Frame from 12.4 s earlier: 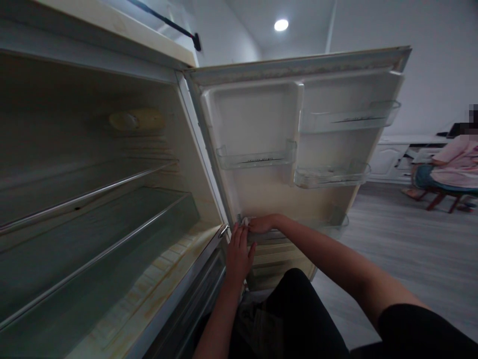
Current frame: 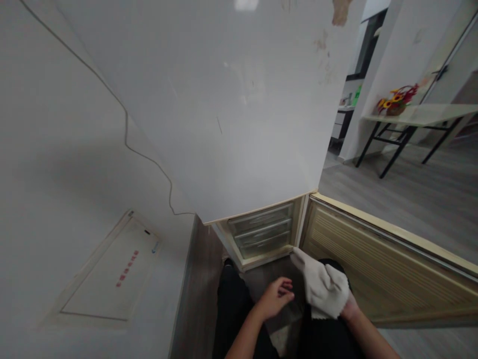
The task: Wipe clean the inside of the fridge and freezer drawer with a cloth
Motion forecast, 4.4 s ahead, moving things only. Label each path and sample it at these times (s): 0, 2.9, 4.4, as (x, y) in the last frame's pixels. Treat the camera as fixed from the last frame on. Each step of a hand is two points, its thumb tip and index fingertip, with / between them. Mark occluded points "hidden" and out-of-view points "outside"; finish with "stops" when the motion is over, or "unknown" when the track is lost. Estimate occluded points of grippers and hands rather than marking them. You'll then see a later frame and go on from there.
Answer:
white cleaning cloth: (323, 286) (311, 283) (313, 284)
white plastic freezer drawer: (260, 218) (272, 238) (273, 237)
left hand: (296, 296)/(291, 284) (272, 259)/(274, 262) (254, 249)/(247, 242)
right hand: (325, 270)/(312, 269) (310, 267)/(305, 272) (313, 268)/(308, 272)

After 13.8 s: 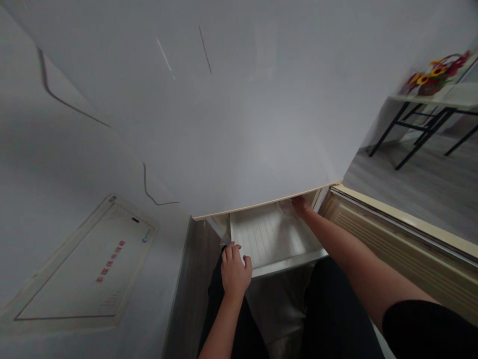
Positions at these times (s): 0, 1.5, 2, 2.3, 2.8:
white cleaning cloth: (288, 207) hidden hidden (258, 260) (237, 261)
left hand: (242, 256)/(242, 248) (242, 255)/(242, 247) (244, 255)/(244, 246) (244, 253)/(245, 246) (216, 268)/(224, 255)
right hand: (293, 207)/(284, 202) (244, 276)/(245, 280) unknown

